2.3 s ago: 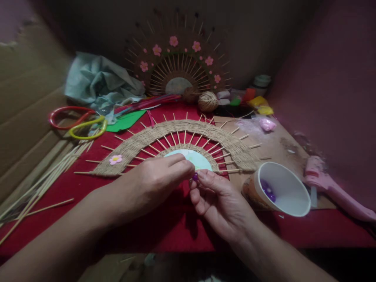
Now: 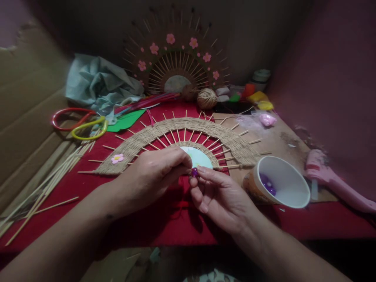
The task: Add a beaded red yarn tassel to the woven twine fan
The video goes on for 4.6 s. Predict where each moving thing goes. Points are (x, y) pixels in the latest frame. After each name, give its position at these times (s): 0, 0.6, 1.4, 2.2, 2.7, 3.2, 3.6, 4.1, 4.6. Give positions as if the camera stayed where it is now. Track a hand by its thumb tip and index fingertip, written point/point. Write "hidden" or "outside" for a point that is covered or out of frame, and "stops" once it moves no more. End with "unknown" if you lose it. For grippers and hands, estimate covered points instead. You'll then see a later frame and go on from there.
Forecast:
left hand: (187, 167)/(188, 173) (188, 167)/(187, 173) (189, 168)/(188, 174) (189, 168)/(186, 175) (188, 168)/(196, 164) (191, 167)/(190, 173) (191, 169)/(193, 174) (193, 173)/(197, 174) (194, 173)/(199, 174)

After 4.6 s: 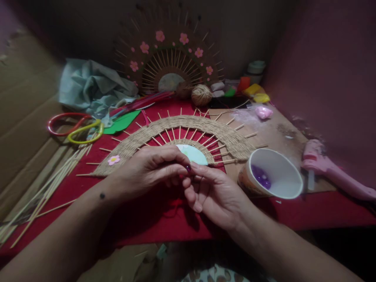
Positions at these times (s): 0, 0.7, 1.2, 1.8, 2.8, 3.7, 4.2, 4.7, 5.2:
left hand: (186, 170)/(191, 171) (184, 166)/(183, 171) (184, 166)/(188, 166) (185, 164)/(180, 177) (184, 169)/(182, 174) (185, 171)/(185, 176) (183, 169)/(190, 164) (185, 169)/(187, 172) (183, 169)/(190, 165)

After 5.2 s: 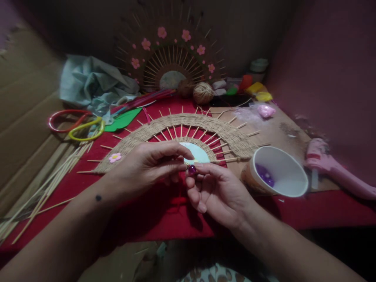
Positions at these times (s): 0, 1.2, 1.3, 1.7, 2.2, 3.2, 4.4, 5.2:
purple bead: (192, 170) (192, 170) (192, 170) (192, 170) (192, 170) (192, 169) (187, 165) (188, 166)
left hand: (185, 167)/(192, 162) (185, 165)/(188, 167) (185, 165)/(188, 167) (188, 164)/(189, 169) (186, 165)/(187, 170) (187, 163)/(188, 166) stops

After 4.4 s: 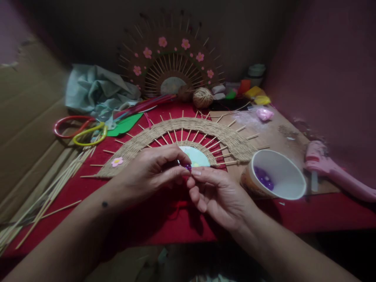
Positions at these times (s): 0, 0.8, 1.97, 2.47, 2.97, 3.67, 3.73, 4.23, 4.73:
purple bead: (187, 168) (188, 170) (181, 182) hidden hidden (208, 224) (208, 218) (202, 187) hidden
red yarn tassel: (182, 204) (183, 203) (193, 217) hidden hidden hidden (214, 253) (220, 211) hidden
left hand: (187, 169)/(189, 169) (187, 171)/(189, 171) (182, 188)/(184, 191) unknown
right hand: (192, 172)/(189, 175) (195, 174)/(195, 176) (220, 144)/(229, 157) unknown

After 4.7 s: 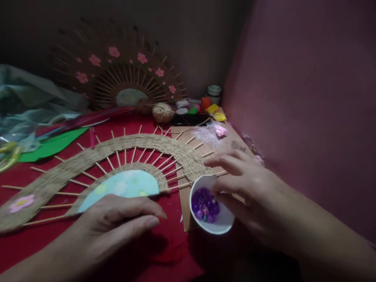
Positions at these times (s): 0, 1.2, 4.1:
paper cup of beads: (211, 204) (208, 200) (194, 97)
left hand: (161, 219)/(165, 233) (161, 230)/(166, 241) (151, 193)/(157, 204)
right hand: (218, 190)/(218, 204) (213, 190)/(213, 189) (195, 69)/(195, 65)

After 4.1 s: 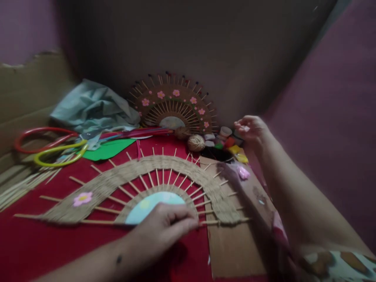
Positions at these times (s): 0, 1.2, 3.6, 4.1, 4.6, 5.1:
left hand: (198, 224)/(199, 237) (188, 196)/(185, 200) (199, 268)/outside (194, 207)/(188, 214) (186, 210)/(189, 215) (187, 215)/(192, 219)
right hand: (236, 121)/(238, 120) (197, 209)/(200, 212) (206, 206)/(197, 200) (206, 208)/(203, 203) (201, 212)/(201, 208) (201, 213)/(202, 208)

